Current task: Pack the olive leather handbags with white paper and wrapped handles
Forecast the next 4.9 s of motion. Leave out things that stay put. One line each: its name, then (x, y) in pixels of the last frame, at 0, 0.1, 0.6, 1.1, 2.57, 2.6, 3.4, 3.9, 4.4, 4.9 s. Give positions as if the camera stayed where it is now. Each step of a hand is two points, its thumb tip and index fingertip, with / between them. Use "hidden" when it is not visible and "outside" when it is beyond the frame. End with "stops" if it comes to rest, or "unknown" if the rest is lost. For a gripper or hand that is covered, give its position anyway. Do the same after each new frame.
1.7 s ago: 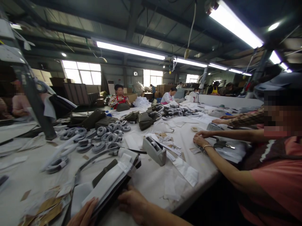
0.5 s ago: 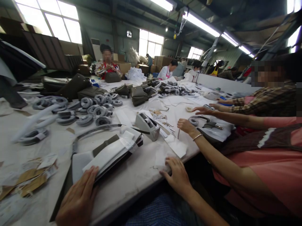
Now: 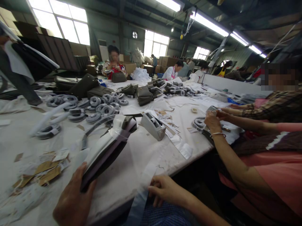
olive leather handbag: (105, 154) (107, 154) (100, 152) (112, 152) (126, 163) stops
white paper strip: (142, 197) (136, 204) (128, 173) (117, 187) (102, 151) (101, 151) (123, 183) (123, 197) (124, 187) (126, 185)
left hand: (92, 176)/(81, 164) (92, 177)/(82, 165) (85, 177)/(69, 167) (94, 180)/(92, 168) (118, 196)/(127, 178) (118, 195)/(127, 178) (120, 193)/(121, 181) (117, 193)/(121, 178) (117, 194)/(124, 177) (125, 194)/(129, 175)
right hand: (147, 191)/(148, 194) (156, 178)/(161, 187) (120, 164)/(120, 149) (126, 139)/(124, 139) (95, 138)/(100, 138) (94, 138)/(99, 137) (127, 180)/(116, 185) (128, 208)/(124, 206) (133, 172)/(124, 167) (125, 163)/(121, 164)

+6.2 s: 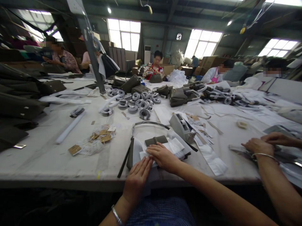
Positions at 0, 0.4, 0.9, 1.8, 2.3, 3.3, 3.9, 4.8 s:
white paper strip: (149, 171) (151, 176) (151, 180) (153, 172) (153, 177) (156, 189) (151, 158) (148, 154)
left hand: (145, 171)/(152, 161) (145, 170)/(152, 159) (144, 170)/(152, 160) (146, 170)/(152, 159) (146, 167)/(152, 159) (144, 168)/(152, 159) (146, 168)/(149, 164) (141, 167)/(150, 154)
right hand: (151, 156)/(145, 152) (157, 194)/(149, 190) (154, 191)/(149, 192) (153, 166)/(149, 156) (156, 167)/(150, 158) (161, 189)/(155, 191) (155, 156)/(151, 157) (149, 145)/(150, 145)

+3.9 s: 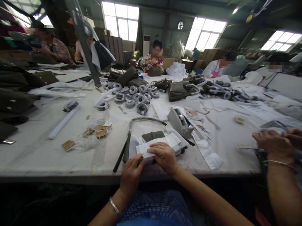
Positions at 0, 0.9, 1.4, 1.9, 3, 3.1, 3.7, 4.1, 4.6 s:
left hand: (142, 163)/(146, 159) (138, 162)/(146, 149) (138, 162)/(145, 150) (138, 163)/(145, 150) (137, 162)/(145, 149) (136, 162)/(144, 149) (138, 163)/(143, 150) (139, 163)/(145, 154) (138, 163)/(146, 154)
right hand: (152, 151)/(147, 153) (146, 141)/(146, 140) (184, 117)/(184, 121) (194, 119)/(195, 123) (180, 146)/(180, 145) (166, 149)/(169, 148) (145, 148)/(146, 148) (142, 146)/(143, 143) (141, 131)/(141, 130)

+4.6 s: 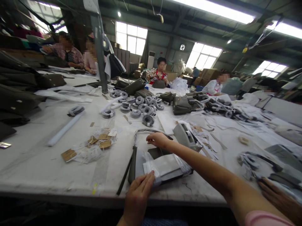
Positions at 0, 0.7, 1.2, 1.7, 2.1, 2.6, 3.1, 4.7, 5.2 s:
olive leather handbag: (160, 165) (162, 165) (161, 166) (164, 157) (160, 155) (161, 156) (165, 157) hidden (177, 163)
coiled strap in white wrapping: (148, 120) (148, 120) (148, 120) (148, 120) (148, 120) (149, 121) hidden hidden (158, 131)
brown cardboard strip: hidden hidden hidden hidden hidden hidden hidden (204, 143) (210, 141)
left hand: (146, 184)/(154, 173) (148, 184)/(156, 173) (141, 180)/(143, 168) (128, 147)/(131, 138) (143, 126)/(144, 128) (156, 125)/(154, 125) (163, 121)/(157, 125) unknown
right hand: (147, 145)/(147, 143) (143, 152)/(145, 153) (173, 145)/(171, 141) (201, 140)/(190, 133) (191, 145)/(191, 135) (188, 149)/(191, 140) (195, 146)/(193, 138) (205, 148)/(206, 146) (215, 146)/(209, 146)

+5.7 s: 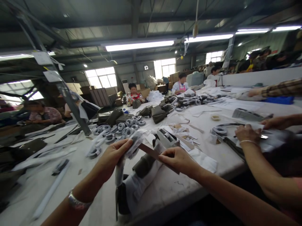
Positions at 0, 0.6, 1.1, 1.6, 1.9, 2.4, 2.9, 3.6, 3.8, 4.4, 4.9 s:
olive leather handbag: (139, 177) (136, 181) (135, 183) (134, 184) (133, 184) (133, 188) (135, 188) (138, 186) (138, 186) (139, 177) (138, 173)
coiled strap in white wrapping: (134, 145) (132, 145) (132, 148) (135, 149) (136, 148) (138, 148) (139, 149) (139, 149) (139, 149) (128, 154) (125, 151)
brown cardboard strip: (153, 154) (145, 154) (140, 153) (141, 149) (139, 146) (137, 143) (135, 144) (137, 149) (138, 149) (134, 149) (133, 148)
left hand: (133, 141)/(137, 143) (132, 143)/(131, 137) (134, 145)/(134, 140) (134, 143)/(117, 130) (136, 145)/(134, 134) (139, 148)/(138, 143) (136, 148)/(138, 149) (129, 162)/(135, 144) (137, 159)/(137, 143) (133, 156)/(130, 145) (132, 154)/(128, 144)
right hand: (158, 157)/(160, 162) (142, 153)/(140, 154) (141, 147)/(136, 151) (139, 142)/(136, 149) (149, 139)/(142, 146) (142, 149)/(138, 149) (141, 150)/(141, 155) (142, 148)/(136, 155) (140, 152)/(136, 151) (164, 139)/(162, 141) (172, 132)/(173, 137)

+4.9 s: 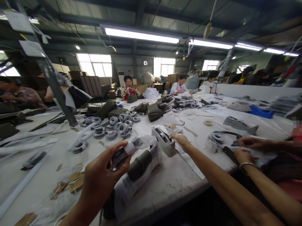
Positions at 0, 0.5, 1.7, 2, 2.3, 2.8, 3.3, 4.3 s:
olive leather handbag: (134, 179) (133, 179) (128, 195) (130, 196) (131, 195) (132, 195) (134, 192) (132, 177)
coiled strap in white wrapping: (123, 154) (121, 154) (137, 149) (136, 151) (134, 154) (136, 154) (138, 155) (149, 149)
brown cardboard strip: (130, 148) (129, 146) (135, 149) (136, 150) (135, 152) (137, 153) (139, 156) (146, 153)
left hand: (128, 156)/(124, 143) (129, 154)/(124, 142) (131, 161)/(137, 150) (132, 162)/(137, 150) (131, 161)/(134, 149) (133, 163)/(136, 151) (136, 167)/(139, 155) (90, 168)/(87, 168)
right hand: (169, 133)/(170, 138) (173, 148)/(175, 150) (139, 158)/(134, 157) (139, 159)/(136, 154) (138, 157)/(135, 155) (139, 160)/(141, 151) (140, 160)/(140, 152) (148, 157)/(148, 146)

